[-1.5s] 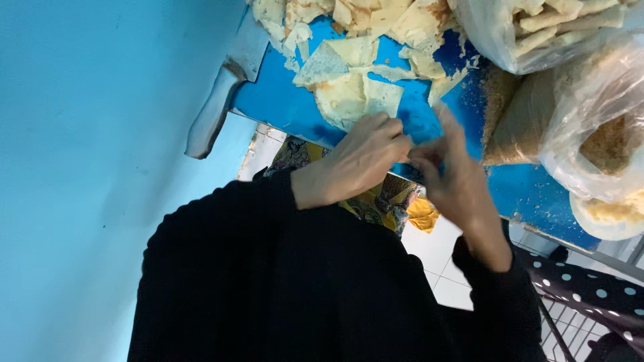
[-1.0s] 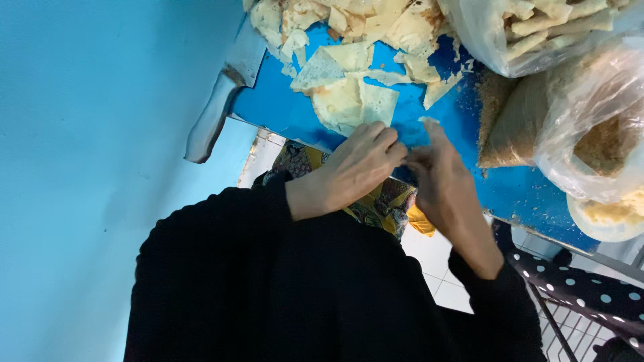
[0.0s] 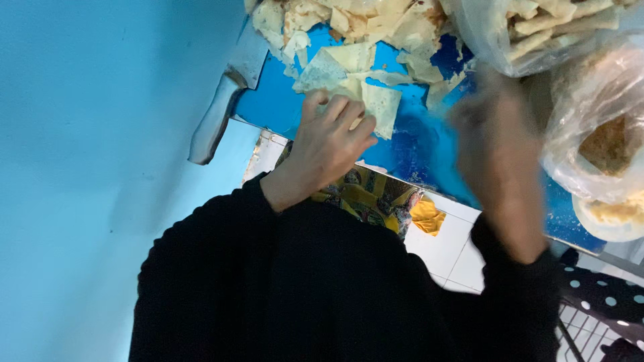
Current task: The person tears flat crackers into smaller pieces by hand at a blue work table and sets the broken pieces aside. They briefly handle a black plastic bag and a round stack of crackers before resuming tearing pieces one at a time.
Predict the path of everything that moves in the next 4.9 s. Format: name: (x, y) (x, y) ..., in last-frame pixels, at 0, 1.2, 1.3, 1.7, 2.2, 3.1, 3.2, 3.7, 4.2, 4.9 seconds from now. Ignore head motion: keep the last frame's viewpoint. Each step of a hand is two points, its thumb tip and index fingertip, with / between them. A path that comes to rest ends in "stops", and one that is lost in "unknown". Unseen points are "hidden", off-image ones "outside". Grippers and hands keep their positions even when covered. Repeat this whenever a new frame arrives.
pale square pastry wrapper: (380, 109) (427, 137) (409, 150) (404, 166) (403, 166) (406, 164) (406, 164) (404, 162) (403, 159) (406, 167)
left hand: (370, 141)/(367, 126) (406, 151)/(417, 144) (401, 164)/(411, 156) (387, 182)/(400, 174) (384, 182)/(399, 174) (383, 185)/(398, 177) (383, 184)/(396, 177) (385, 184)/(396, 176) (379, 183)/(397, 174) (383, 182)/(390, 175)
right hand: (459, 114)/(474, 89) (458, 133)/(487, 93) (464, 147)/(462, 122) (614, 235)/(639, 217) (561, 232)/(582, 221) (434, 168)/(419, 137) (429, 174)/(421, 148) (420, 160)/(404, 139) (422, 178)/(404, 153) (564, 146)/(570, 126)

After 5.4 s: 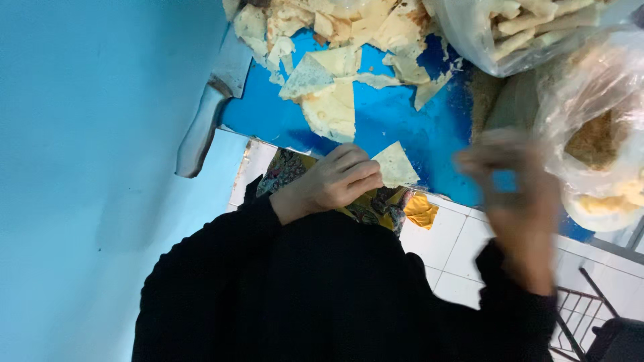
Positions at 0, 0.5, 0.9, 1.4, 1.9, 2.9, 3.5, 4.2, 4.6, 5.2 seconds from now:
pale square pastry wrapper: (394, 166) (391, 164) (395, 163) (396, 163) (395, 159) (402, 155) (400, 139) hidden hidden hidden
creased pale pastry wrapper: (330, 112) (330, 112) (330, 112) (330, 112) (330, 112) (330, 112) (330, 112) (341, 109) (388, 141) (396, 156)
left hand: (378, 186)/(378, 178) (380, 183)/(382, 176) (377, 185)/(382, 178) (381, 182)/(386, 171) (380, 179)/(385, 166) (381, 159)/(387, 147) (398, 154)/(387, 101) (340, 112)/(335, 112) (359, 147)/(355, 113) (375, 178)/(379, 173)
right hand: (471, 162)/(486, 149) (411, 187)/(406, 171) (407, 196)/(398, 182) (397, 185)/(422, 155) (401, 178)/(415, 152) (408, 161)/(428, 122) (435, 150)/(432, 108) (373, 128)/(380, 85) (414, 135)/(403, 97) (552, 216)/(574, 198)

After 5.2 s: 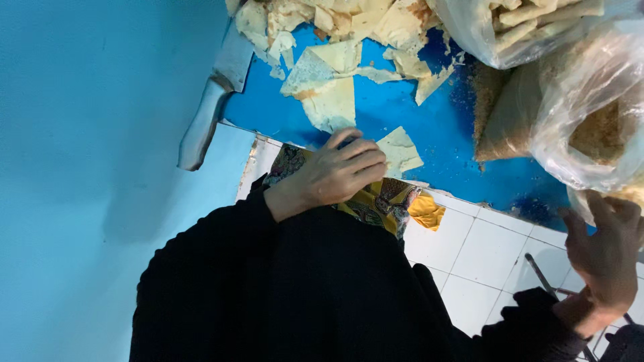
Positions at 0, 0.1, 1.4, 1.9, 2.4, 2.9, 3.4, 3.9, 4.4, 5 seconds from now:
right hand: (562, 216)/(585, 197) (564, 215)/(584, 197) (570, 219)/(589, 208) (444, 169)/(409, 147) (458, 146)/(422, 118) (450, 149)/(413, 126) (572, 163)/(558, 145) (567, 124)/(571, 104) (417, 159)/(426, 142) (420, 183)/(412, 168)

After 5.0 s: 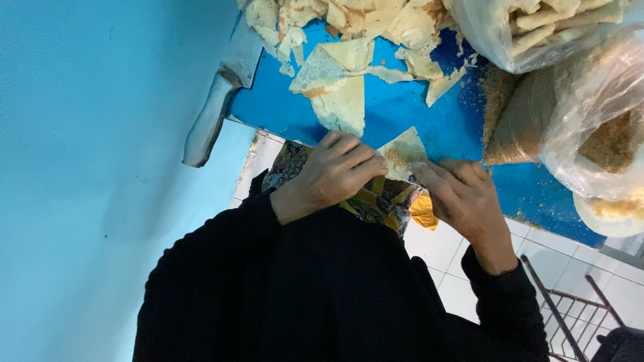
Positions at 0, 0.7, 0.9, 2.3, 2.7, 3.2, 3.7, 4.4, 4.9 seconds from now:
creased pale pastry wrapper: (404, 157) (408, 153) (406, 153) (412, 146) (414, 145) (413, 140) (413, 147) hidden hidden
fan-shaped pale pastry wrapper: (340, 105) (340, 105) (340, 105) (340, 105) (340, 105) (340, 105) (340, 105) (344, 103) (405, 105)
left hand: (383, 171)/(380, 167) (383, 183)/(399, 170) (383, 180)/(396, 166) (401, 150)/(402, 138) (394, 144)/(398, 135) (389, 157)/(392, 146) (402, 154)/(403, 121) (330, 108)/(334, 109) (405, 101)/(407, 92)
right hand: (425, 185)/(418, 170) (431, 182)/(424, 174) (425, 170)/(439, 151) (418, 152)/(431, 115) (423, 149)/(442, 107) (419, 154)/(431, 122) (421, 166)/(427, 127) (522, 97)/(551, 58) (428, 101)/(454, 49)

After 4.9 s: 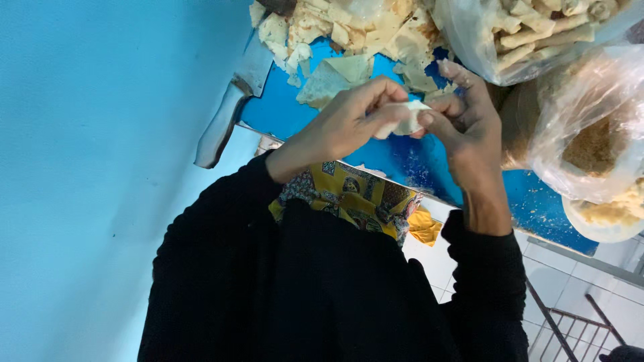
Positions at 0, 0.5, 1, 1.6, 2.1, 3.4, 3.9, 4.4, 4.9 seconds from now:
fan-shaped pale pastry wrapper: (402, 118) (413, 156) (409, 161) (405, 163) (405, 164) (406, 160) (405, 157) (402, 159) (406, 162)
left hand: (402, 114)/(404, 106) (398, 178)/(407, 170) (384, 182)/(395, 175) (381, 180)/(385, 175) (380, 182)/(385, 176) (380, 174)/(391, 171) stops
right hand: (423, 115)/(446, 69) (582, 223)/(607, 217) (553, 235)/(582, 223) (554, 230)/(585, 220) (557, 234)/(586, 234) (444, 155)/(426, 126) (419, 151)/(403, 134) (429, 165)/(406, 133) (587, 161)/(585, 140)

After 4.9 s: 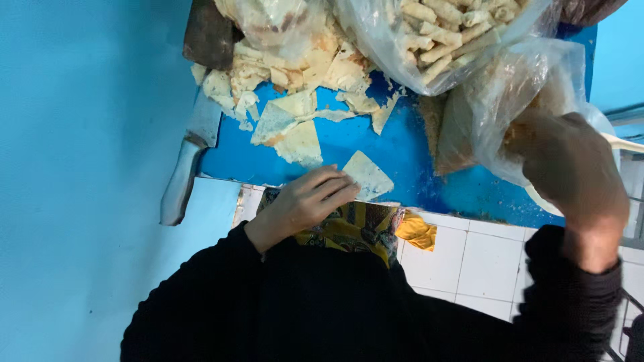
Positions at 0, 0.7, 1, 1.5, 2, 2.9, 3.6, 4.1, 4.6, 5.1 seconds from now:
fan-shaped pale pastry wrapper: (366, 177) (366, 178) (358, 172) (365, 179) (366, 178) (365, 168) (365, 166) (364, 160) (364, 163) (362, 165)
left hand: (345, 197)/(356, 189) (347, 201)/(351, 195) (349, 199)/(351, 195) (349, 196)/(348, 195) (356, 205)/(360, 199) (357, 187)/(360, 184) (356, 173)/(356, 172) (351, 173)/(352, 166) (349, 178)/(347, 171) (359, 187)/(349, 160)
right hand: (525, 145)/(518, 127) (479, 159)/(481, 142) (360, 192)/(354, 178) (390, 182)/(392, 170) (390, 184)/(388, 163) (371, 186)/(371, 158) (369, 175)/(370, 141) (374, 170)/(369, 148) (376, 174)/(370, 152) (384, 188)/(368, 155)

